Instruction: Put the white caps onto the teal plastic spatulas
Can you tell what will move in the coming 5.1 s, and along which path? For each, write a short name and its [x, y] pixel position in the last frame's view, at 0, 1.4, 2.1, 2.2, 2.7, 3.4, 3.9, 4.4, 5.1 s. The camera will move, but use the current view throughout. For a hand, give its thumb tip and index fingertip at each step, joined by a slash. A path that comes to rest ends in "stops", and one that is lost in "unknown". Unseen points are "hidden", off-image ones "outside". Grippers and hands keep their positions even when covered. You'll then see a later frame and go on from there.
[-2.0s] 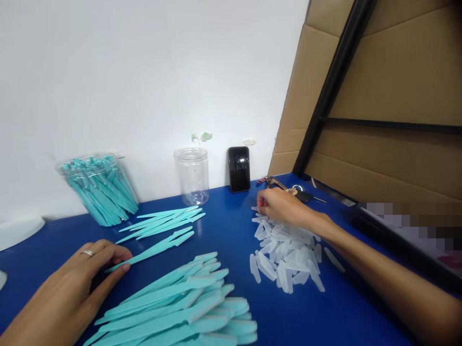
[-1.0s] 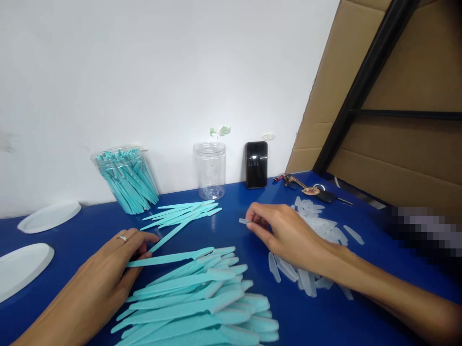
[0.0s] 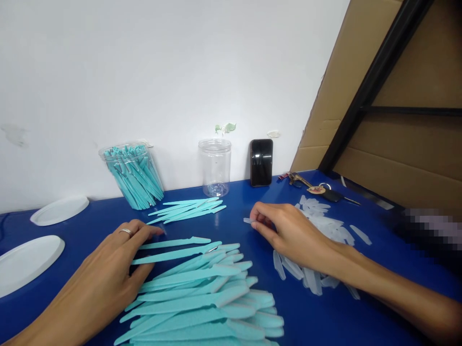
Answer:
teal plastic spatula: [177, 254] [189, 256] [194, 267] [196, 273] [195, 290] [203, 262] [198, 288] [197, 280] hidden
translucent white cap: [248, 220] [237, 246] [234, 253] [232, 258] [229, 277] [238, 255] [238, 282] [232, 280] hidden
left hand: [148, 253]/[160, 236] [128, 261]/[176, 242] [126, 268]/[179, 248] [127, 271]/[180, 251] [143, 282]/[182, 270] [157, 239]/[163, 244] [165, 249]/[163, 253] [162, 246]/[161, 250] [159, 247]/[156, 254]
right hand: [257, 223]/[256, 228] [230, 246]/[241, 250] [229, 253]/[241, 255] [228, 257]/[240, 258] [222, 284]/[239, 282] [231, 253]/[247, 269] [224, 278]/[238, 287] [281, 208]/[282, 213] [254, 210]/[262, 215]

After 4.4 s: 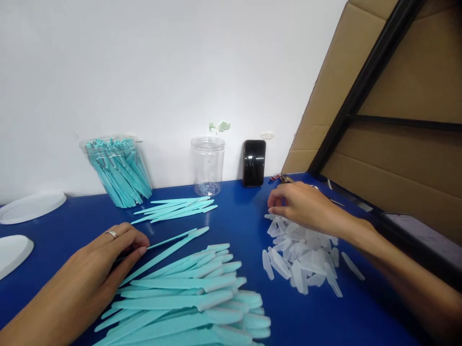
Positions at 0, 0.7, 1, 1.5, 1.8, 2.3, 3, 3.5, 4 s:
teal plastic spatula: [166, 252] [165, 243] [187, 260] [188, 272] [189, 273] [188, 290] [189, 262] [194, 253] [194, 252]
translucent white cap: hidden [249, 207] [228, 240] [224, 254] [224, 256] [216, 284] [217, 254] [217, 249] [215, 249]
left hand: [146, 247]/[146, 251] [143, 249]/[140, 256] [152, 267]/[147, 273] [156, 268]/[150, 279] [156, 269]/[153, 281] unknown
right hand: [271, 209]/[272, 214] [245, 210]/[253, 215] [220, 237]/[230, 245] [233, 257]/[232, 254] [233, 260]/[232, 257] [206, 314]/[238, 287] [234, 251]/[238, 269] [234, 250]/[228, 258] [229, 222]/[222, 209]

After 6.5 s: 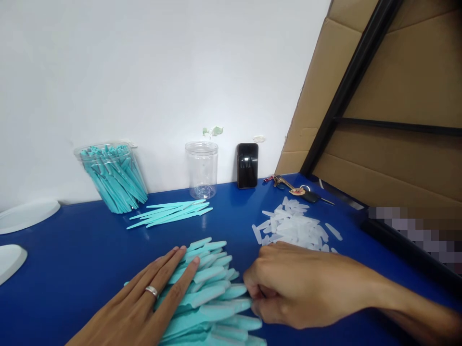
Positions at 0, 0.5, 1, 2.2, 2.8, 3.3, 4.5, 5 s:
translucent white cap: hidden hidden hidden [250, 233] [247, 230] [233, 222] [221, 236] [217, 257]
teal plastic spatula: hidden hidden [181, 217] [167, 231] [164, 233] [164, 225] [185, 253] [175, 268]
teal plastic spatula: hidden hidden hidden [152, 234] [151, 233] [133, 233] [157, 248] [141, 229]
right hand: [267, 313]/[282, 309] [256, 252]/[256, 260] [250, 224]/[254, 232] [253, 234]/[259, 238] [251, 232]/[255, 235] [228, 221]/[240, 228] [219, 242]/[232, 234] [215, 270]/[234, 258]

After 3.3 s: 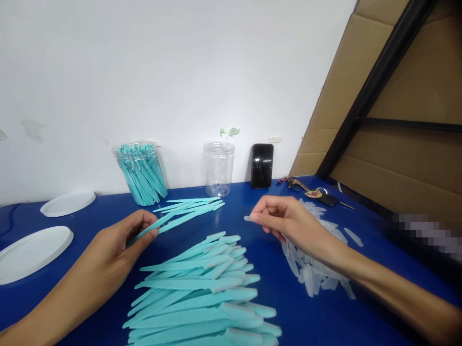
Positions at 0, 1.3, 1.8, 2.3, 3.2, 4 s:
translucent white cap: [250, 218] [240, 231] [237, 249] [218, 260] hidden hidden
teal plastic spatula: [184, 217] [205, 244] [199, 255] [185, 265] hidden hidden
teal plastic spatula: [159, 223] [180, 237] [169, 219] [170, 225] [174, 236] [188, 239]
translucent white cap: hidden hidden hidden hidden [272, 224] [257, 233]
left hand: [164, 229]/[155, 236] [173, 255]/[165, 256] [166, 234]/[157, 241] unknown
right hand: [245, 217]/[256, 225] [240, 235]/[250, 229] [237, 259]/[253, 251] [241, 226]/[254, 237] [277, 223]/[278, 227] [250, 227]/[259, 230]

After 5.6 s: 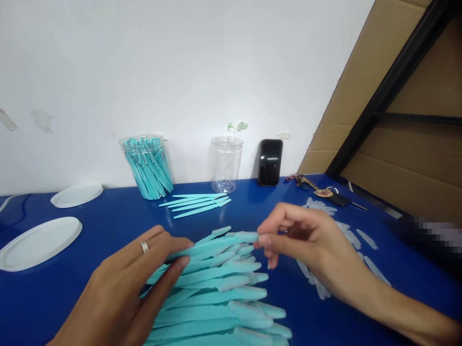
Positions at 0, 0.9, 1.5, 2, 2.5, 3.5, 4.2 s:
teal plastic spatula: [209, 246] [212, 233] [210, 253] [200, 258] hidden hidden hidden
translucent white cap: [247, 236] [244, 228] [240, 245] [230, 248] hidden hidden hidden
teal plastic spatula: [204, 209] [204, 209] [204, 209] [204, 209] [206, 211] [199, 231] [209, 242]
translucent white cap: hidden hidden hidden hidden [285, 212] [258, 225] [248, 227]
right hand: [248, 249]/[262, 243] [246, 237]/[258, 232] [244, 249]/[248, 245] [279, 200]/[278, 208] [294, 211]/[291, 217] [255, 225]/[262, 225] [250, 229]/[256, 226]

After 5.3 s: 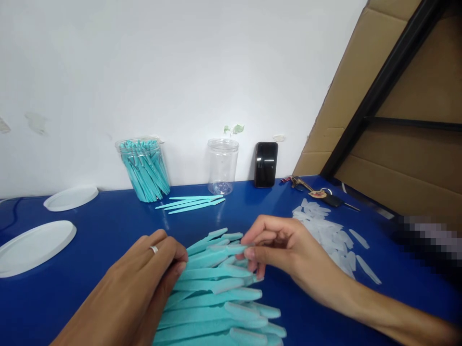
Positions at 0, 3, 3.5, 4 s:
left hand: [183, 259]/[181, 272] [183, 258]/[200, 239] [181, 260]/[200, 238] [170, 234]/[182, 208]

